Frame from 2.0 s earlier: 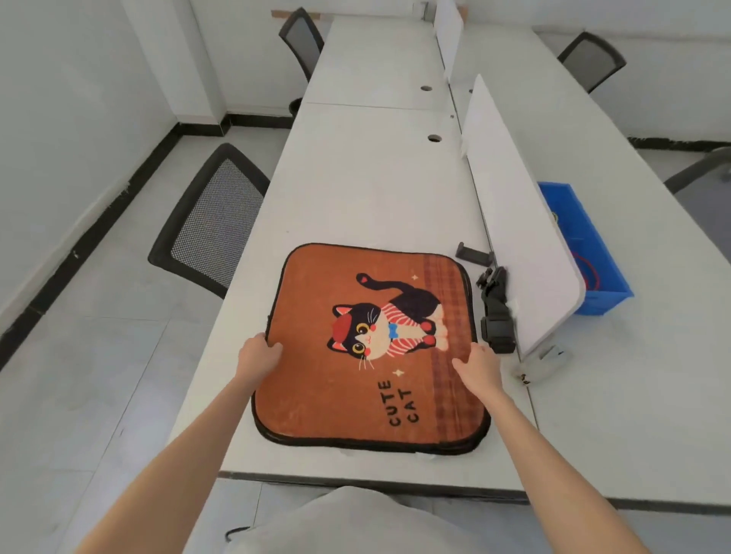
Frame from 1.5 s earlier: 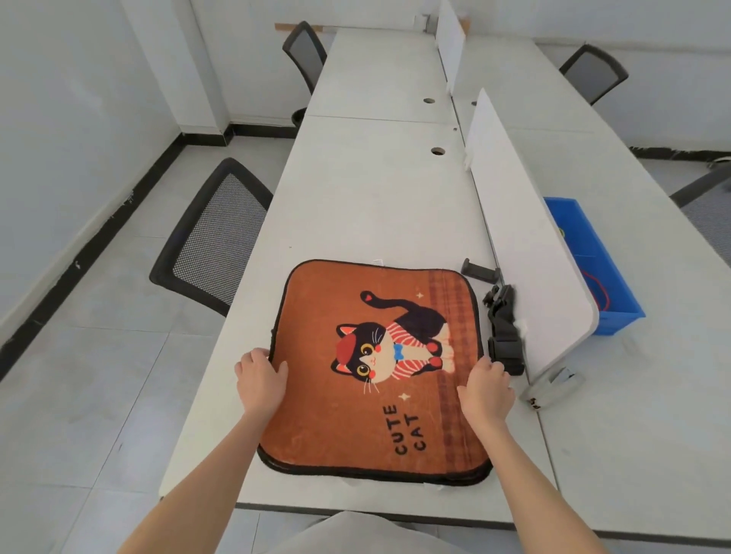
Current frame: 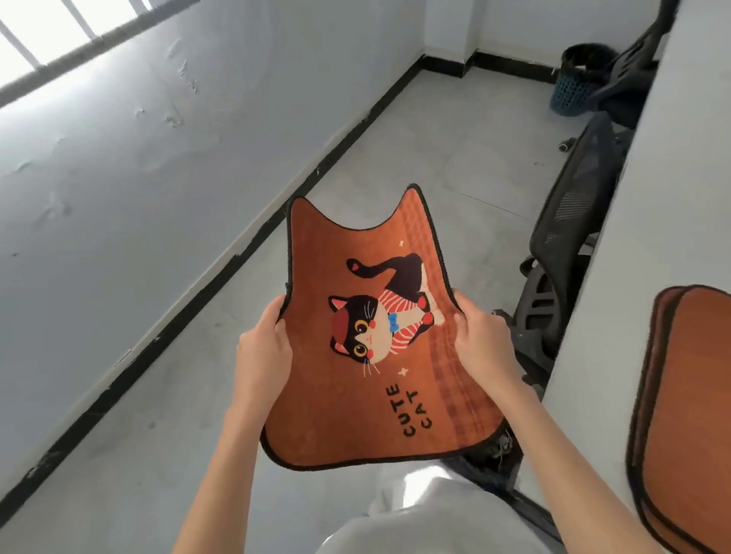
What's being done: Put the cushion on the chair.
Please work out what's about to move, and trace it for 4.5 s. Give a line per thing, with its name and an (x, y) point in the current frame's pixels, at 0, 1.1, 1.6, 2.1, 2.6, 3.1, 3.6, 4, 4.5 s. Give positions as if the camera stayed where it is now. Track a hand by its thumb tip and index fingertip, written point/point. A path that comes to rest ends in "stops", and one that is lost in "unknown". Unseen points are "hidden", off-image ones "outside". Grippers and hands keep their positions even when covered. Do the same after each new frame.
orange cat-print cushion: (375, 340) (460, 50) outside outside outside stops
black mesh-back office chair: (634, 74) (634, 74) (634, 74) (634, 74) (634, 74) (634, 74) (621, 56) (625, 57) (597, 50)
left hand: (278, 318)/(287, 290) (427, 16)/(436, 12) outside outside (712, 20)/(723, 22) outside outside outside outside
right hand: (456, 309)/(450, 285) (506, 47)/(511, 46) outside outside outside outside outside outside outside

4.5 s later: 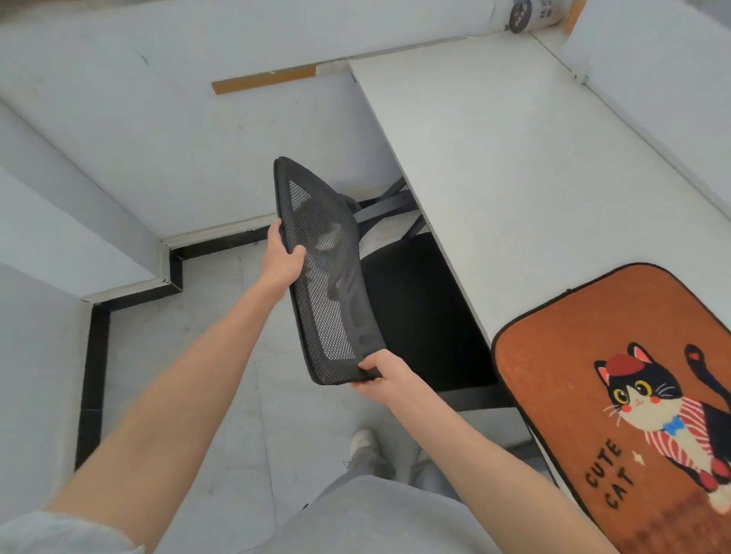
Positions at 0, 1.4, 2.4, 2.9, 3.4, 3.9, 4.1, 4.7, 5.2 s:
orange cat-print cushion: (645, 411) (645, 411) (637, 403) (536, 346) (370, 325) (368, 318) (365, 319) (366, 321) (365, 325)
black mesh-back office chair: (360, 297) (295, 331) stops
left hand: (298, 248)/(279, 221) (340, 304)/(338, 282) (548, 336)/(530, 297) (448, 310)/(444, 299) (308, 332)/(303, 325) (316, 345)/(304, 340) (336, 370)/(311, 353) (343, 422)/(348, 402) (362, 365)/(361, 364)
right hand: (360, 374)/(356, 361) (406, 389)/(393, 389) outside (650, 360)/(642, 340) (406, 286)/(408, 284) (421, 306)/(425, 290) (422, 328)/(429, 307) (435, 396)/(413, 379) (412, 354)/(416, 344)

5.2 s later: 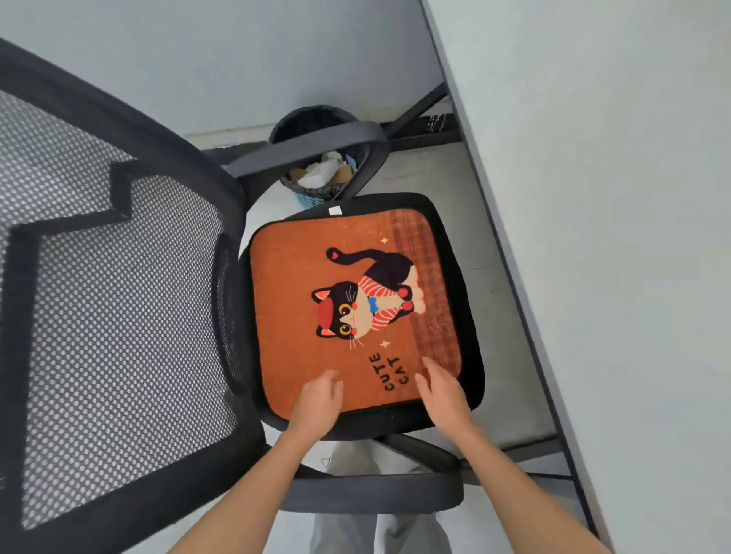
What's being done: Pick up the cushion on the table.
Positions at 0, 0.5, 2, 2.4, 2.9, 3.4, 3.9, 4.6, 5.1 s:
left hand: (340, 379)/(339, 372) outside unknown
right hand: (416, 370)/(422, 351) outside unknown

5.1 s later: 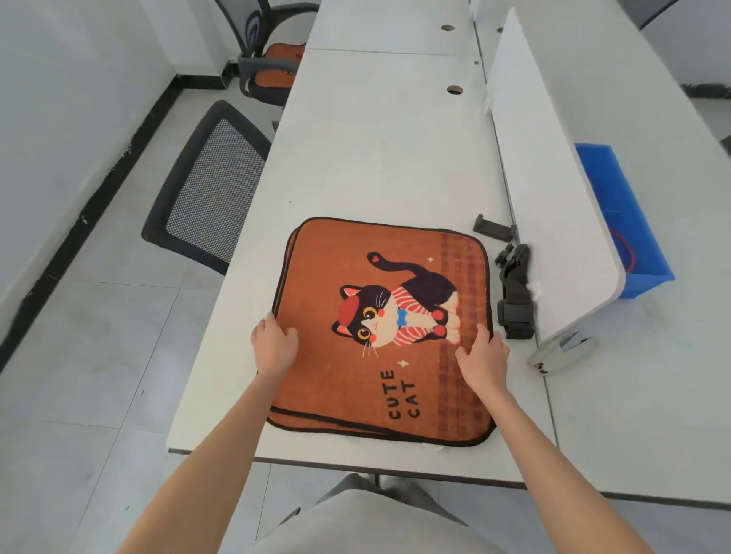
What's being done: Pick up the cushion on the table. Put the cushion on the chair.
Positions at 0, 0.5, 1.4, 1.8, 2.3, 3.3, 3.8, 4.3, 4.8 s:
orange cat-print cushion: (383, 326) (388, 328) (20, 413) (17, 339) (34, 187) (294, 75) (367, 113) (373, 133) (373, 133)
left hand: (289, 332)/(272, 317) (292, 305)/(291, 300) outside outside outside outside (346, 25)/(352, 30) (352, 38)/(367, 32) (230, 93)/(241, 110)
right hand: (459, 344)/(477, 326) (465, 322)/(464, 325) (51, 351)/(57, 335) (22, 284)/(32, 276) (43, 135)/(49, 133) (274, 26)/(287, 25) (353, 65)/(360, 76) (334, 97)/(343, 108) (185, 116)/(179, 133)

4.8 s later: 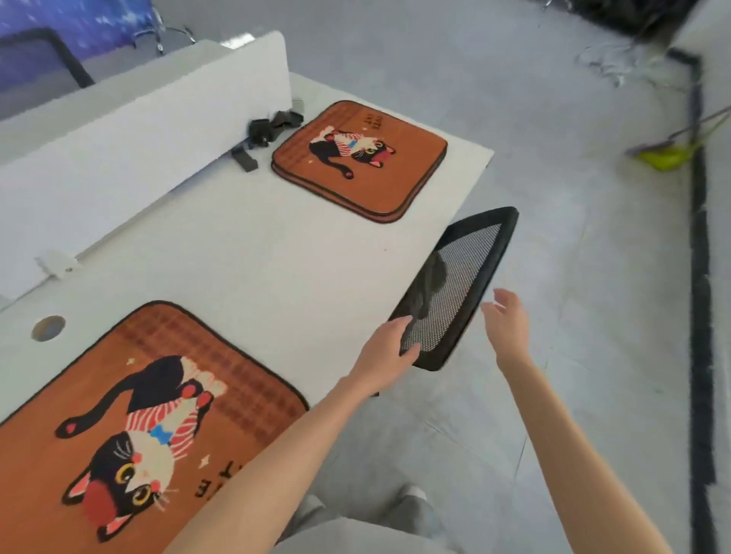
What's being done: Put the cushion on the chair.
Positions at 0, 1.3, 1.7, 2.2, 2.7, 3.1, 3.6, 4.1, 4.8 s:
orange cat-print cushion: (143, 440) (143, 440) (143, 440) (143, 440) (143, 440) (143, 440) (143, 440) (143, 440) (188, 436)
black mesh-back office chair: (448, 291) (468, 346) (511, 374) (553, 412) (584, 427) (583, 425) (579, 416) stops
left hand: (418, 342)/(409, 315) (559, 456)/(544, 421) (586, 469)/(596, 453) (627, 550)/(609, 506) outside/(674, 528) outside/(682, 522) (567, 484)/(556, 455) outside/(154, 531) outside
right hand: (485, 307)/(493, 293) (563, 366)/(558, 373) (661, 433)/(628, 431) outside/(708, 515) outside outside (709, 458)/(707, 425) (287, 435)/(278, 405) (224, 397)/(247, 348)

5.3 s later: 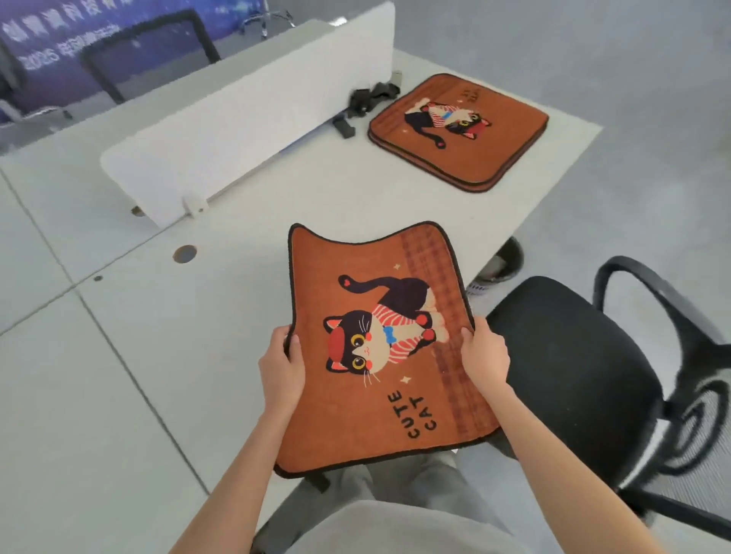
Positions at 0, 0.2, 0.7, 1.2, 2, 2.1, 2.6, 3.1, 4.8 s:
orange cat-print cushion: (383, 348) (491, 351) (579, 353) (541, 360) (564, 360) (575, 361) (554, 361) (555, 362) (652, 359)
left hand: (292, 334)/(297, 328) (432, 324)/(433, 327) (561, 371)/(561, 367) (509, 351)/(503, 340) (518, 335)/(520, 344) (524, 365)/(524, 370) (508, 357)/(503, 349) (493, 336)/(490, 324) (604, 431)/(617, 424)
right hand: (468, 326)/(471, 327) (599, 346)/(597, 349) (670, 315)/(660, 308) (597, 408)/(617, 404) (667, 375)/(669, 365) (669, 353)/(665, 337) (596, 407)/(621, 402) (622, 443)/(637, 436) (702, 524)/(723, 499)

